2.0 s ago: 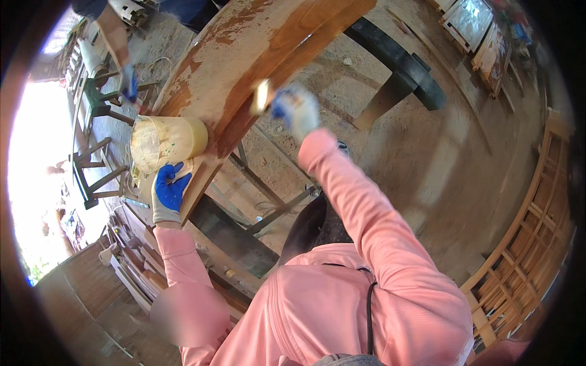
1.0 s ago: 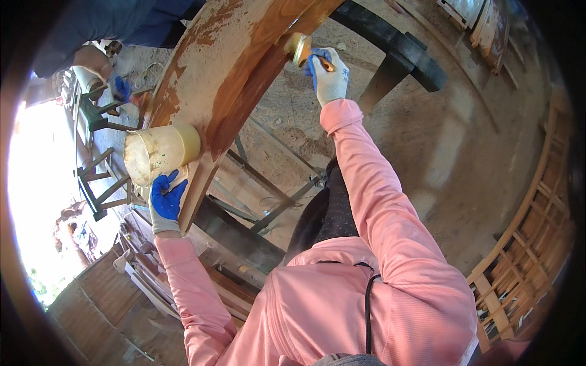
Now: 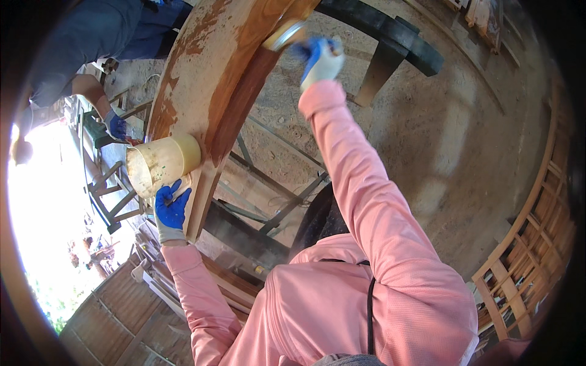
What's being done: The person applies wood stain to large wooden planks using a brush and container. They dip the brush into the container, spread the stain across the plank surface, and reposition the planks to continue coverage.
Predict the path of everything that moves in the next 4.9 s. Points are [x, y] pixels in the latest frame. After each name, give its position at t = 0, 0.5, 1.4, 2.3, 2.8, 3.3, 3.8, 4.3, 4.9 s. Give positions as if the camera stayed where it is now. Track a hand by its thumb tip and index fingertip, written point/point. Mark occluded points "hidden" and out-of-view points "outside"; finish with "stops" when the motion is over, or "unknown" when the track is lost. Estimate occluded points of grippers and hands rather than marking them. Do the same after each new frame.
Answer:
translucent plastic pitcher: [163, 164] [163, 164] [164, 168] [161, 157] [158, 156] [165, 147] [161, 154] [160, 231] [209, 289]
paintbrush with orange handle: [292, 36] [293, 43] [273, 75] [268, 87] [131, 176] [142, 159] [181, 106] [221, 49] [186, 115]
left hand: [165, 190]/[166, 196] [165, 191]/[168, 198] [168, 198]/[170, 204] [178, 177]/[178, 175] [174, 168]/[179, 167] [183, 159]/[190, 156] [178, 168]/[180, 165] [178, 248]/[178, 243] [227, 305]/[223, 300]
right hand: [317, 39]/[319, 39] [324, 51]/[322, 52] [295, 80]/[295, 81] [272, 96]/[273, 98] [144, 176]/[143, 173] [131, 148]/[131, 146] [191, 82]/[190, 78] [215, 41]/[216, 43] [177, 115]/[180, 111]

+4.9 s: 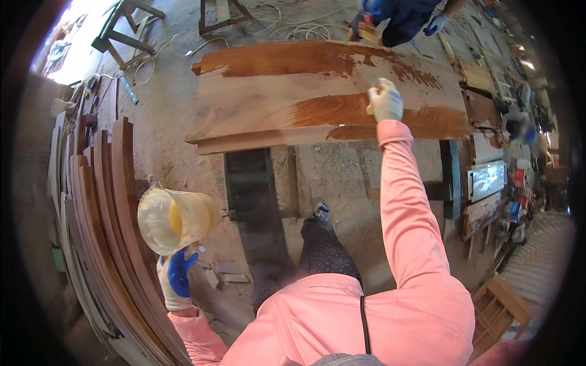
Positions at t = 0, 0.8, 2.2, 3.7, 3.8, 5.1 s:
translucent plastic pitcher: [176, 219] [175, 221] [206, 215] [229, 215] [230, 216] [234, 218]
paintbrush with orange handle: [374, 95] [248, 149] [341, 145] [272, 162] [272, 159] [273, 155]
left hand: [184, 255]/[183, 245] [170, 253]/[172, 240] [194, 249]/[198, 242] [220, 254]/[224, 248] [220, 255]/[225, 249] [223, 251]/[229, 249]
right hand: [372, 87]/[374, 88] [265, 149]/[267, 151] [330, 157]/[332, 156] [300, 166]/[302, 161] [298, 166]/[299, 161] [296, 158]/[301, 161]

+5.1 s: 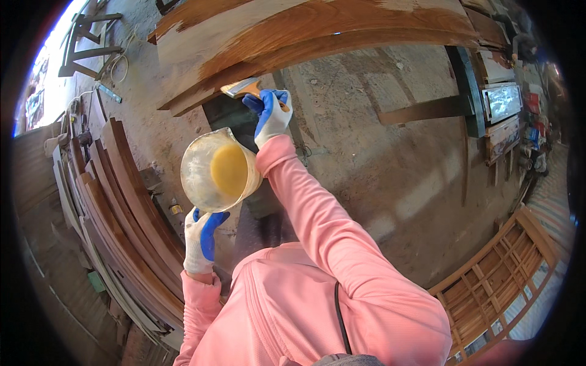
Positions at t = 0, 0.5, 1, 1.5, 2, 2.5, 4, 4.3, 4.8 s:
translucent plastic pitcher: [221, 170] [189, 191] [157, 193] [150, 184] [158, 186] [152, 164] [152, 141] [161, 143] [153, 146]
paintbrush with orange handle: [250, 90] [212, 104] [213, 108] [222, 107] [217, 100] [217, 84] [131, 111] [135, 150] [195, 86]
left hand: [217, 212]/[223, 208] [192, 226]/[195, 217] [156, 224]/[158, 215] [148, 216]/[151, 205] [161, 222]/[163, 214] [148, 195]/[151, 190] [148, 173]/[149, 167] [160, 176]/[160, 170] [154, 181]/[156, 172]
right hand: [278, 85]/[285, 88] [226, 105]/[233, 107] [226, 113]/[230, 113] [220, 117]/[226, 121] [215, 115]/[217, 118] [212, 101]/[211, 92] [146, 111]/[145, 105] [136, 148]/[137, 140] [206, 82]/[210, 78]

